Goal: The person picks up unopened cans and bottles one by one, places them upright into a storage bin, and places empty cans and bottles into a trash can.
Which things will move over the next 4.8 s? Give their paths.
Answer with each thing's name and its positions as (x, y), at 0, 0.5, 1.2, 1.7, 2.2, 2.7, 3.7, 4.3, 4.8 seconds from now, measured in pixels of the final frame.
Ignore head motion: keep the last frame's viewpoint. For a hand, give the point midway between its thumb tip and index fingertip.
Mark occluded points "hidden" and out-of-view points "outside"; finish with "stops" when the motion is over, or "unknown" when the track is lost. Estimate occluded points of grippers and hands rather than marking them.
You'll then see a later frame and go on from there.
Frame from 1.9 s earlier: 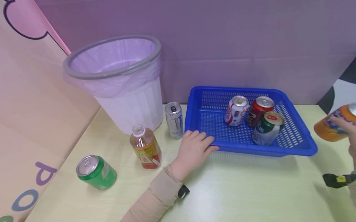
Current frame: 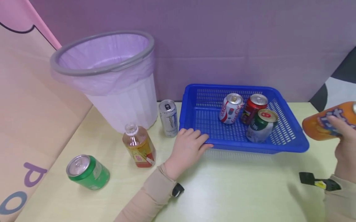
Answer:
orange Fanta can: (331, 122) (309, 121) (293, 124) (286, 125) (270, 127) (268, 127) (255, 126) (245, 125) (239, 124)
right hand: (343, 109) (309, 110) (289, 114) (283, 115) (268, 120) (265, 121) (252, 120) (243, 122) (236, 121)

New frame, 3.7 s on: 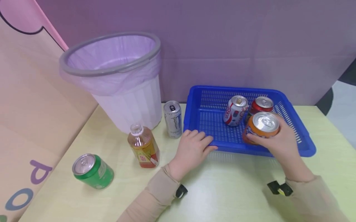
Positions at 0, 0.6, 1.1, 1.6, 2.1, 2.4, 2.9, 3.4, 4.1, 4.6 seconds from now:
orange Fanta can: (260, 128) (250, 127) (244, 127) (239, 127) (238, 127) (239, 126) (237, 127) stops
right hand: (257, 123) (247, 124) (240, 123) (234, 121) (235, 123) (236, 123) (235, 125) stops

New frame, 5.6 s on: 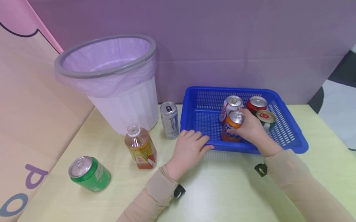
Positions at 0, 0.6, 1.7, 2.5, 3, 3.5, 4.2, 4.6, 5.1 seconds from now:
right hand: (234, 121) (234, 120) (234, 118) (234, 119) (232, 135) (230, 143) stops

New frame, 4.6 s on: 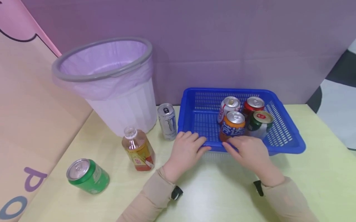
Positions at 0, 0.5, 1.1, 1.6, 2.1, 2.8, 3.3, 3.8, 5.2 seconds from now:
left hand: (209, 144) (209, 144) (207, 142) (198, 134) (180, 119) (168, 115) (166, 118) (165, 120) (169, 122)

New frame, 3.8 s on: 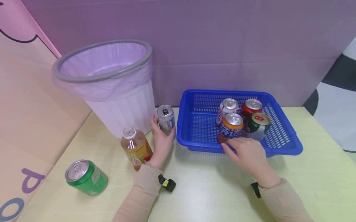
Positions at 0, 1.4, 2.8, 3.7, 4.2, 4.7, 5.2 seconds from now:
white Monster can: (166, 121) (166, 120) (167, 121) (166, 120) (164, 117) (162, 115) (162, 115)

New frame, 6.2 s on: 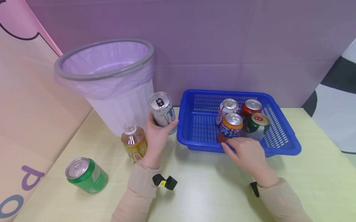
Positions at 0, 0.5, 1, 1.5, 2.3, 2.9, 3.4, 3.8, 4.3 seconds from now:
white Monster can: (163, 112) (166, 112) (171, 113) (176, 115) (181, 116) (186, 117) (191, 115) (192, 106) (197, 89)
left hand: (169, 113) (174, 114) (179, 115) (184, 117) (188, 118) (194, 118) (197, 117) (199, 107) (204, 90)

